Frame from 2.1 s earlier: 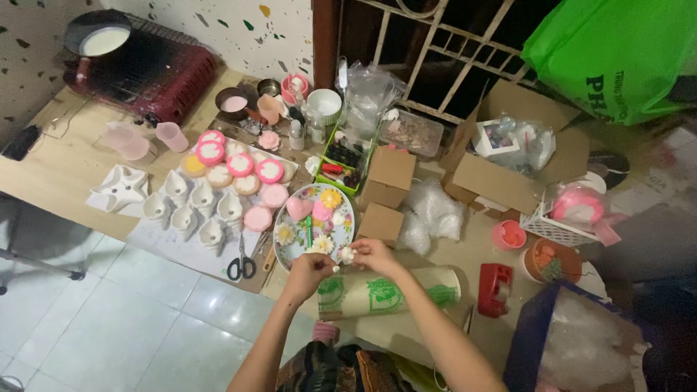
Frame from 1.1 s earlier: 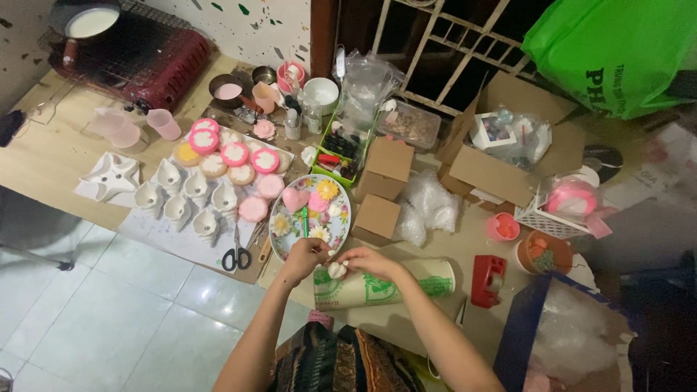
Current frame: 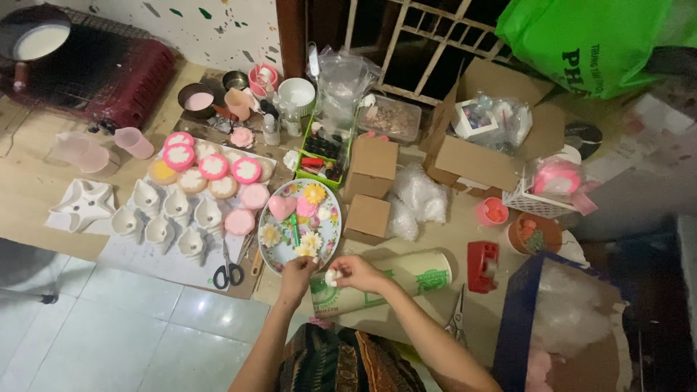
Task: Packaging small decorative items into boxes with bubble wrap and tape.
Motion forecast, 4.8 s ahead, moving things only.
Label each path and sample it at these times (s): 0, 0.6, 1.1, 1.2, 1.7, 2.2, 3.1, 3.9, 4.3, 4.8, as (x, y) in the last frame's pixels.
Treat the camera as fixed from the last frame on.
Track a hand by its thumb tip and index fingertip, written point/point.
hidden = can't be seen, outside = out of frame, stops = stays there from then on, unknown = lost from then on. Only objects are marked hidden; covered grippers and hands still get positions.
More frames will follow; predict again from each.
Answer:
small white figurine: (332, 278) (328, 281) (334, 277) (331, 277) (335, 271) (335, 270) (343, 243) (420, 244) (426, 253) (431, 268)
silver metal scissors: (455, 322) (455, 322) (459, 325) (456, 336) (381, 326) (389, 308) (370, 320) (451, 305) (469, 346) (469, 346)
left hand: (316, 263)/(320, 265) (325, 281)/(326, 273) (330, 271)/(333, 268) (329, 269)/(331, 267) (331, 266)/(334, 263) (332, 265)/(334, 262) (339, 240)/(342, 237) (407, 244)/(414, 231) (413, 252)/(419, 234) (414, 261)/(424, 253)
right hand: (333, 284)/(329, 272) (362, 278)/(367, 258) (440, 345)/(461, 343) (440, 350)/(450, 351) (391, 344)/(378, 352) (385, 317)/(381, 325) (368, 338)/(382, 321) (446, 317)/(453, 317) (438, 290)/(441, 276) (445, 273)/(448, 269)

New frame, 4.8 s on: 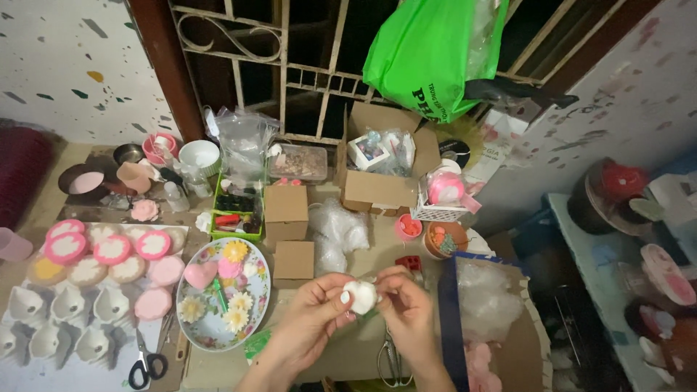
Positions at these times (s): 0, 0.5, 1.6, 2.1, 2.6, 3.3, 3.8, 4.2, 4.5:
small white figurine: (362, 296) (365, 314) (358, 311) (357, 319) (354, 313) (359, 309) (362, 297) (355, 305) (354, 314)
left hand: (345, 293)/(353, 284) (353, 307)/(361, 306) (351, 313)/(356, 297) (356, 336)/(353, 309) (355, 325)/(353, 304) (357, 324)/(350, 285) (355, 302)/(335, 256) (356, 318)/(342, 262) (350, 324)/(349, 274)
right hand: (374, 298)/(376, 294) (372, 304)/(377, 299) (381, 330)/(381, 308) (377, 318)/(382, 317) (351, 306)/(343, 293) (371, 318)/(371, 299) (363, 306)/(368, 292) (364, 305)/(366, 297) (369, 296)/(366, 295)

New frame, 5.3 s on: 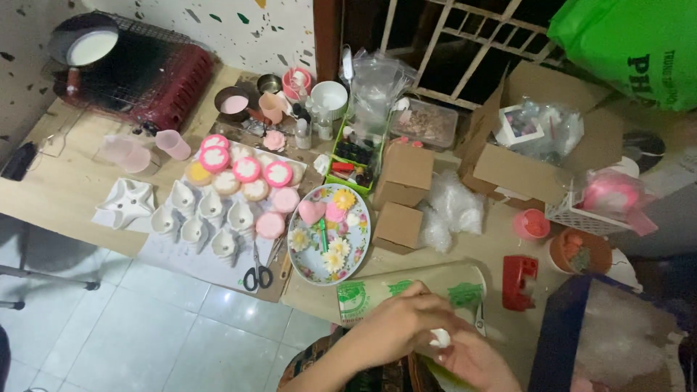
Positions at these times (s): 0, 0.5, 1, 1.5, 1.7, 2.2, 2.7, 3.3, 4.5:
small white figurine: (440, 338) (392, 281) (341, 240) (337, 245) stops
small white figurine: (353, 220) (353, 220) (353, 220) (353, 220) (353, 220) (353, 220) (334, 228) (349, 244) (392, 296)
cling film roll with green print: (411, 295) (411, 295) (412, 301) (405, 293) (406, 296) (401, 302) (392, 332) (392, 324) (399, 313)
left hand: (431, 343)/(455, 328) (387, 293)/(388, 273) (344, 248)/(341, 239) (380, 289)/(378, 281) (381, 290)/(377, 285) (384, 299)/(389, 296) (397, 343)/(402, 331) (396, 335)/(396, 329) (382, 278)/(383, 277)
right hand: (445, 325)/(434, 316) (432, 318)/(420, 319) (478, 310)/(496, 302) (443, 292)/(451, 280) (463, 282)/(477, 276) (451, 283)/(463, 268) (347, 236)/(348, 231) (364, 251)/(362, 247) (394, 288)/(389, 288)

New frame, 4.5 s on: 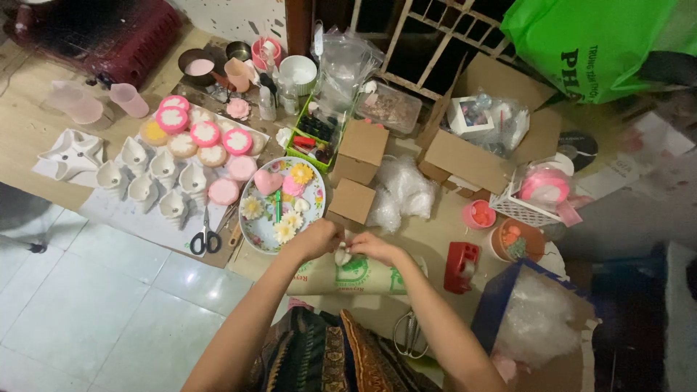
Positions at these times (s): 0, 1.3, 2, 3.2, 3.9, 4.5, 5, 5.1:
small white figurine: (343, 256) (346, 263) (347, 275) (348, 264) (347, 259) (359, 236) (422, 239) (429, 241)
silver metal scissors: (412, 327) hidden (418, 310) (396, 311) (366, 307) (369, 303) (431, 300) (431, 294)
left hand: (338, 241)/(339, 241) (344, 270)/(344, 257) (339, 271)/(343, 265) (337, 264)/(342, 251) (339, 260)/(344, 248) (350, 240)/(354, 227) (397, 235)/(404, 207) (401, 235)/(408, 203)
right hand: (351, 253)/(346, 253) (347, 273)/(348, 259) (405, 330)/(422, 324) (384, 302)/(379, 311) (368, 328)/(381, 313) (360, 321)/(373, 311) (423, 313)/(436, 313) (423, 306)/(435, 304)

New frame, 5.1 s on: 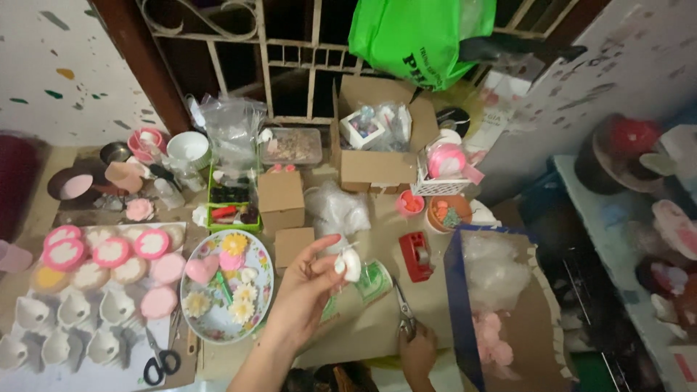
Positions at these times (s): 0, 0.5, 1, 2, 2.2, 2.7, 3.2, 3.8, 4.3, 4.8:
small white figurine: (351, 265) (355, 283) (360, 296) (359, 345) (355, 344) (355, 330) (358, 331) (360, 333) (356, 339) (358, 330)
silver metal scissors: (405, 315) hidden hidden hidden hidden (378, 309) stops
left hand: (341, 270)/(339, 240) (349, 286)/(343, 252) (352, 301)/(352, 279) (353, 330)/(358, 321) (338, 321)/(360, 326) (348, 331)/(353, 318) (354, 344)/(355, 319) (359, 342)/(364, 327) (355, 346)/(358, 325) (359, 344)/(358, 308)
right hand: (403, 330)/(414, 323) (373, 309)/(373, 301) (376, 295)/(376, 285) (349, 335)/(354, 323) (356, 334)/(356, 320) (392, 318)/(384, 306) (379, 327)/(379, 328) (366, 314)/(362, 317) (360, 331)/(352, 303) (367, 340)/(368, 321)

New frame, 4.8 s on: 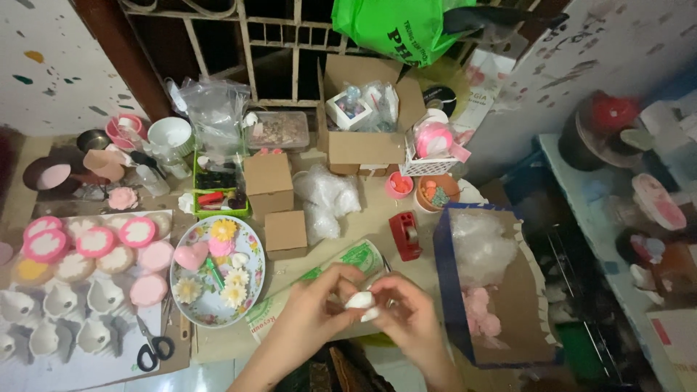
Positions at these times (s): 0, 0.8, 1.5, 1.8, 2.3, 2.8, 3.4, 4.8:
small white figurine: (360, 301) (351, 284) (346, 291) (348, 322) (305, 272) (245, 238) (235, 239) (235, 239)
cling film roll with green print: (315, 289) (315, 289) (315, 289) (315, 289) (315, 289) (317, 278) (315, 278) (381, 179)
left hand: (361, 314)/(360, 279) (352, 290)/(337, 244) (344, 296)/(340, 254) (347, 325)/(359, 308) (313, 284)/(315, 273) (259, 245)/(251, 240) (229, 310)/(233, 312) unknown
right hand: (368, 311)/(370, 292) (368, 279)/(368, 274) (363, 277)/(354, 274) (364, 304)/(352, 307) (360, 292)/(356, 297) (387, 272)/(398, 267) (374, 262)/(377, 264) (414, 179)/(430, 168)

